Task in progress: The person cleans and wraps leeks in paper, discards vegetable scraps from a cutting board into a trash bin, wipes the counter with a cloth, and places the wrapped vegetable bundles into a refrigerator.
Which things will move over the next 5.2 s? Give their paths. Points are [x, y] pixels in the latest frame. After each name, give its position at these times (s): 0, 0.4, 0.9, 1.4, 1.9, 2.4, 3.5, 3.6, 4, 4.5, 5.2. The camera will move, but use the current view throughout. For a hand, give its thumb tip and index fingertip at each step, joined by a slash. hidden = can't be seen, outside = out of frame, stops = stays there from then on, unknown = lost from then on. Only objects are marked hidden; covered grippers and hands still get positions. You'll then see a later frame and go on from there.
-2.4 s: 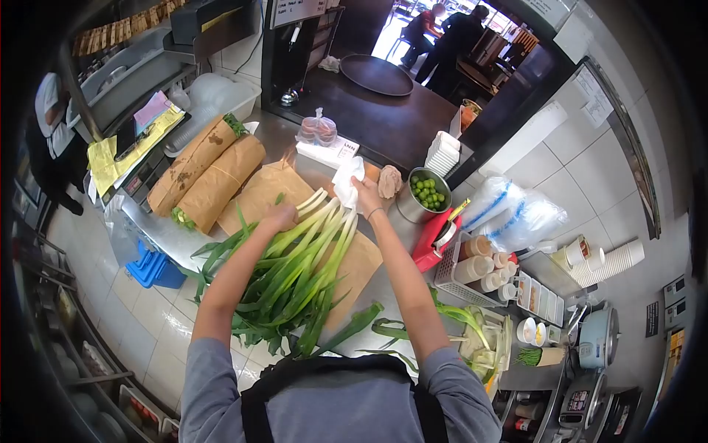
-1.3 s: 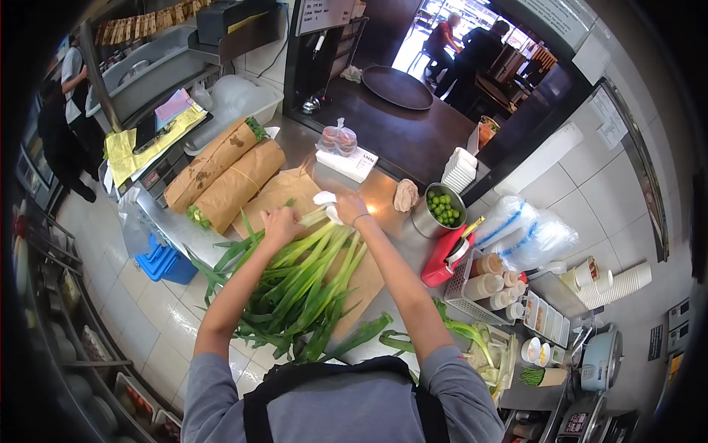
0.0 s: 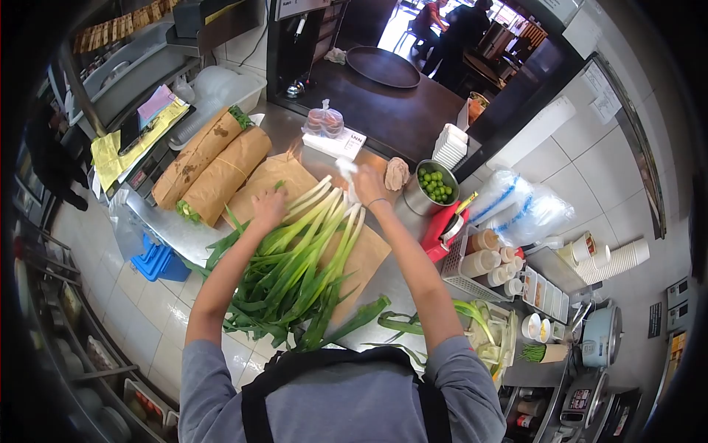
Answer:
bunch of leeks: [290, 259] [292, 262] [291, 261] [291, 262] [301, 264] [295, 268] [284, 261] [281, 261] [280, 260] [279, 267] [288, 277]
white paper towel: [348, 175] [341, 204] [345, 186] [366, 215] [364, 254] [342, 277] [347, 242] [345, 240] [368, 236] [498, 231] [378, 212]
loose green leek leaf: hidden hidden hidden hidden hidden hidden hidden hidden [342, 234] [433, 243] [305, 278]
left hand: [289, 212]/[286, 204] [316, 221]/[313, 213] [323, 230]/[315, 222] [320, 262]/[324, 234] [333, 279]/[327, 249] [326, 281]/[332, 258] [305, 283]/[309, 234] [304, 285]/[306, 235] [299, 282]/[296, 232] [301, 287]/[299, 239] [260, 217]/[269, 214]
right hand: [351, 176]/[356, 175] [347, 206]/[347, 202] [339, 212]/[333, 212] [375, 218]/[371, 212] [366, 253]/[367, 242] [340, 276]/[334, 269] [344, 238]/[352, 226] [345, 236]/[351, 229] [374, 226]/[378, 221] [499, 218]/[503, 211] [363, 192]/[357, 179]

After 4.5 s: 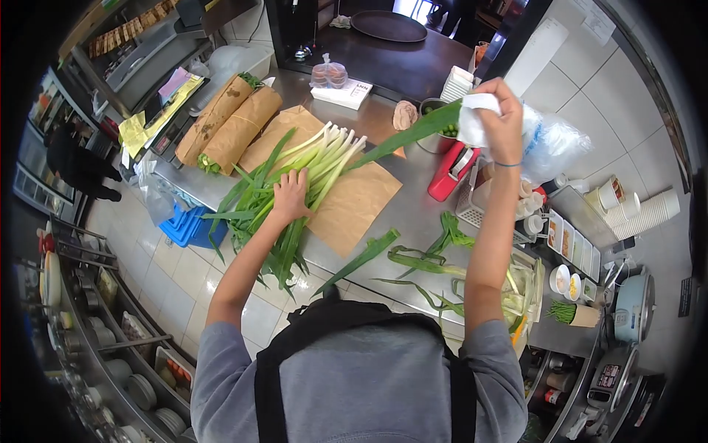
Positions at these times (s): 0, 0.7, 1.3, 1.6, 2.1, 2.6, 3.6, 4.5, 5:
bunch of leeks: [283, 193] [290, 200] [294, 187] [291, 188] [298, 189] [330, 204] [329, 213] [355, 223] [355, 223]
white paper towel: [476, 120] [338, 102] [335, 203] [315, 201] [312, 193] [344, 206] [344, 219] [468, 278] [508, 323]
single leek: [459, 238] [459, 238] [459, 238] [459, 238] [459, 238] [459, 238] [459, 238] [459, 238] [517, 262]
loose green leek leaf: [407, 135] [279, 166] hidden hidden hidden hidden hidden hidden hidden
left hand: [309, 216]/[304, 169] [264, 147]/[275, 148] [317, 155]/[297, 142] [311, 164]/[295, 153] [312, 166]/[305, 165] [347, 180]/[340, 174] [346, 186]/[336, 171] [397, 216]/[409, 194] [504, 258]/[513, 255]
right hand: [474, 106]/[475, 96] [321, 85]/[315, 77] [337, 180]/[337, 187] [309, 180]/[314, 187] [311, 172]/[308, 175] [348, 185]/[344, 185] [350, 204]/[375, 191] [470, 265]/[473, 259] [519, 312]/[516, 311]

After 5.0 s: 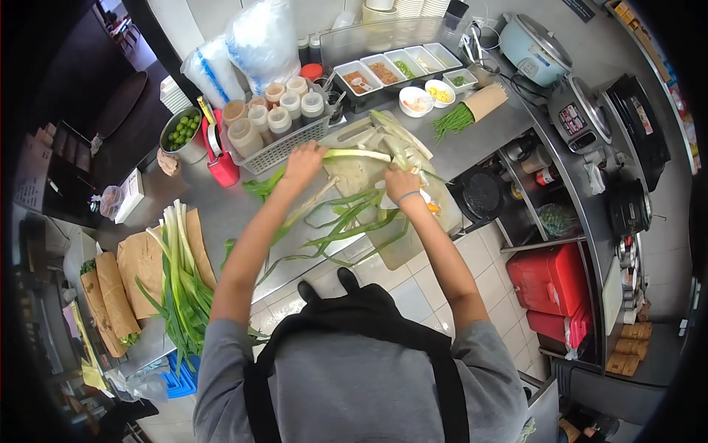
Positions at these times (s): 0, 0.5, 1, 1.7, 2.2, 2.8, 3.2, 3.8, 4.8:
white paper towel: [391, 197] [394, 165] [369, 168] [364, 166] [383, 159] [361, 170] [389, 155] [364, 175] [380, 189]
single leek: [319, 156] [296, 157] [293, 174] [286, 181] [286, 183] [288, 184] [281, 179] [281, 182] [275, 176]
left hand: [317, 160]/[323, 149] [295, 167]/[301, 167] [287, 184]/[292, 174] [278, 197]/[287, 181] [274, 203]/[281, 183] [280, 201]/[286, 185] [269, 200]/[274, 180] [272, 199]/[278, 181] [263, 195]/[271, 174]
right hand: [388, 179]/[387, 181] [399, 157]/[397, 148] [363, 168]/[355, 161] [350, 173]/[345, 167] [384, 164]/[377, 152] [348, 179]/[341, 177] [386, 155]/[385, 149] [349, 185]/[348, 173] [373, 192]/[370, 184]

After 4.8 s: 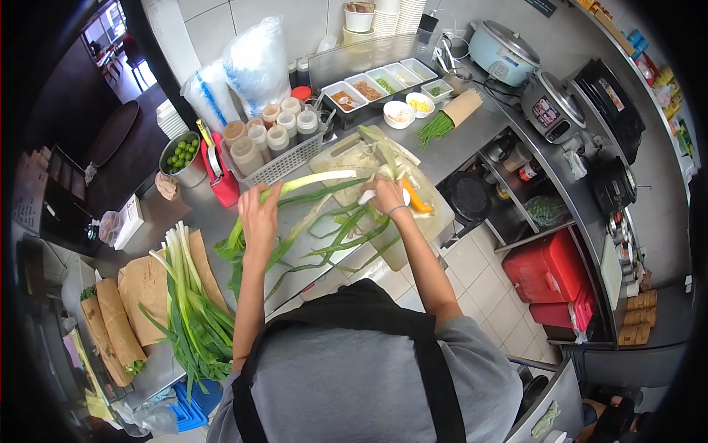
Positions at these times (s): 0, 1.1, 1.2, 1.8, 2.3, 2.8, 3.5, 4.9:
white paper towel: [376, 195] [342, 179] [346, 177] [357, 177] [371, 167] [354, 178] [371, 164] [305, 190]
single leek: [277, 190] [304, 207] [305, 211] [318, 199] [304, 201] [293, 198] [311, 191] [238, 116]
left hand: [272, 203]/[278, 182] [321, 202]/[328, 178] [326, 202]/[333, 180] [324, 203]/[331, 176] [307, 204]/[309, 181] [304, 201]/[311, 176] [314, 202]/[325, 181] [239, 115]/[238, 98]
right hand: [370, 198]/[366, 191] [356, 165]/[338, 166] [360, 160]/[342, 165] [387, 146]/[366, 151] [375, 154]/[371, 154] [347, 152]/[354, 158] [370, 141]/[369, 154] [298, 164]/[288, 163]

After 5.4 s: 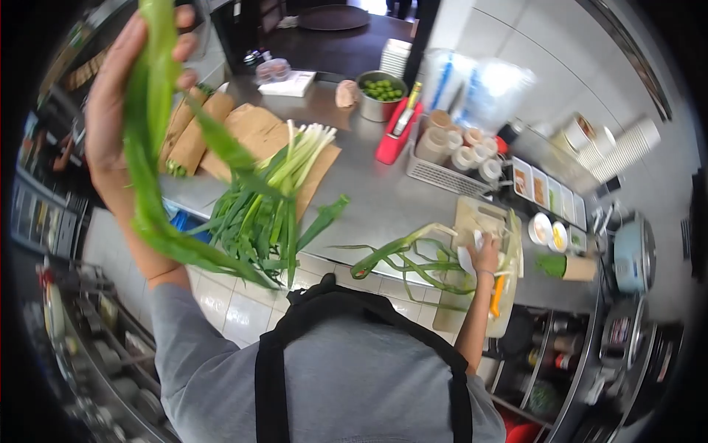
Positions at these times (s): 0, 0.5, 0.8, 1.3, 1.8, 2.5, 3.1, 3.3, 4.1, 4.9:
bunch of leeks: [271, 195] [271, 195] [261, 201] [267, 193] [271, 194] [270, 193] [250, 193] [266, 196] [274, 192] [277, 211]
single leek: [155, 66] [223, 157] [249, 166] [261, 162] hidden hidden hidden hidden hidden hidden
loose green leek leaf: [321, 221] [321, 221] [321, 221] [321, 221] [321, 221] [325, 193] [255, 164] [264, 173] hidden hidden
left hand: [140, 26]/outside [222, 166]/[222, 151] [255, 165]/[251, 154] [273, 172]/[268, 162] [278, 173]/[274, 167] [293, 184]/[285, 159] [287, 183]/[287, 159] [258, 153]/[252, 137] [255, 178]/[250, 176] [283, 223]/[265, 172]
right hand: [469, 246]/[483, 236] [342, 160]/[329, 149] [304, 144]/[288, 142] [315, 141]/[308, 137] [333, 174]/[330, 160] [348, 174]/[342, 161] [278, 137]/[268, 126] [292, 158]/[275, 145] [307, 176]/[274, 152] [312, 206]/[279, 173]

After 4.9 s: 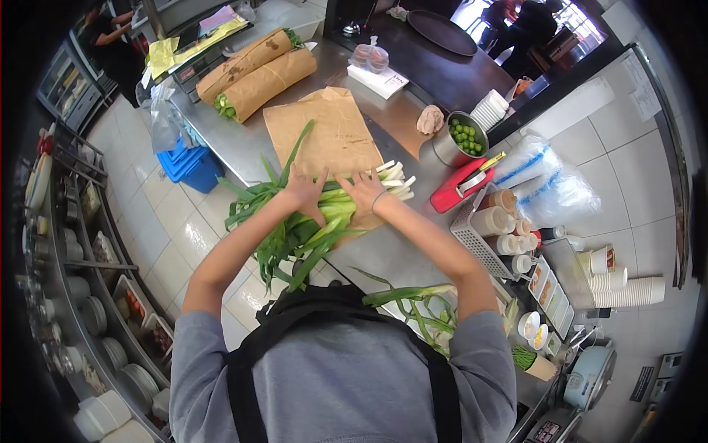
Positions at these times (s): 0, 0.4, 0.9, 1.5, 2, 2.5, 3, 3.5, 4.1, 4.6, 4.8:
bunch of leeks: [316, 208] [301, 203] [306, 212] [287, 212] [297, 204] [312, 194] [312, 198] [318, 190] [320, 196] stops
left hand: [322, 229]/[324, 166] [343, 236]/[345, 200] [300, 255]/[302, 246] [228, 225]/[239, 211] [291, 201]/[277, 187] [320, 232]/[302, 180] [311, 213]/[301, 187] [321, 214]/[307, 178] [317, 228]/[303, 187] stops
right hand: [357, 223]/[337, 174] [353, 219]/[324, 177] [354, 219]/[322, 178] [353, 220]/[323, 178] [352, 220]/[324, 176] [354, 219]/[332, 187] [355, 141]/[357, 129] [234, 194]/[227, 172] [300, 180]/[306, 176] [317, 253]/[315, 233] [318, 247]/[320, 243]

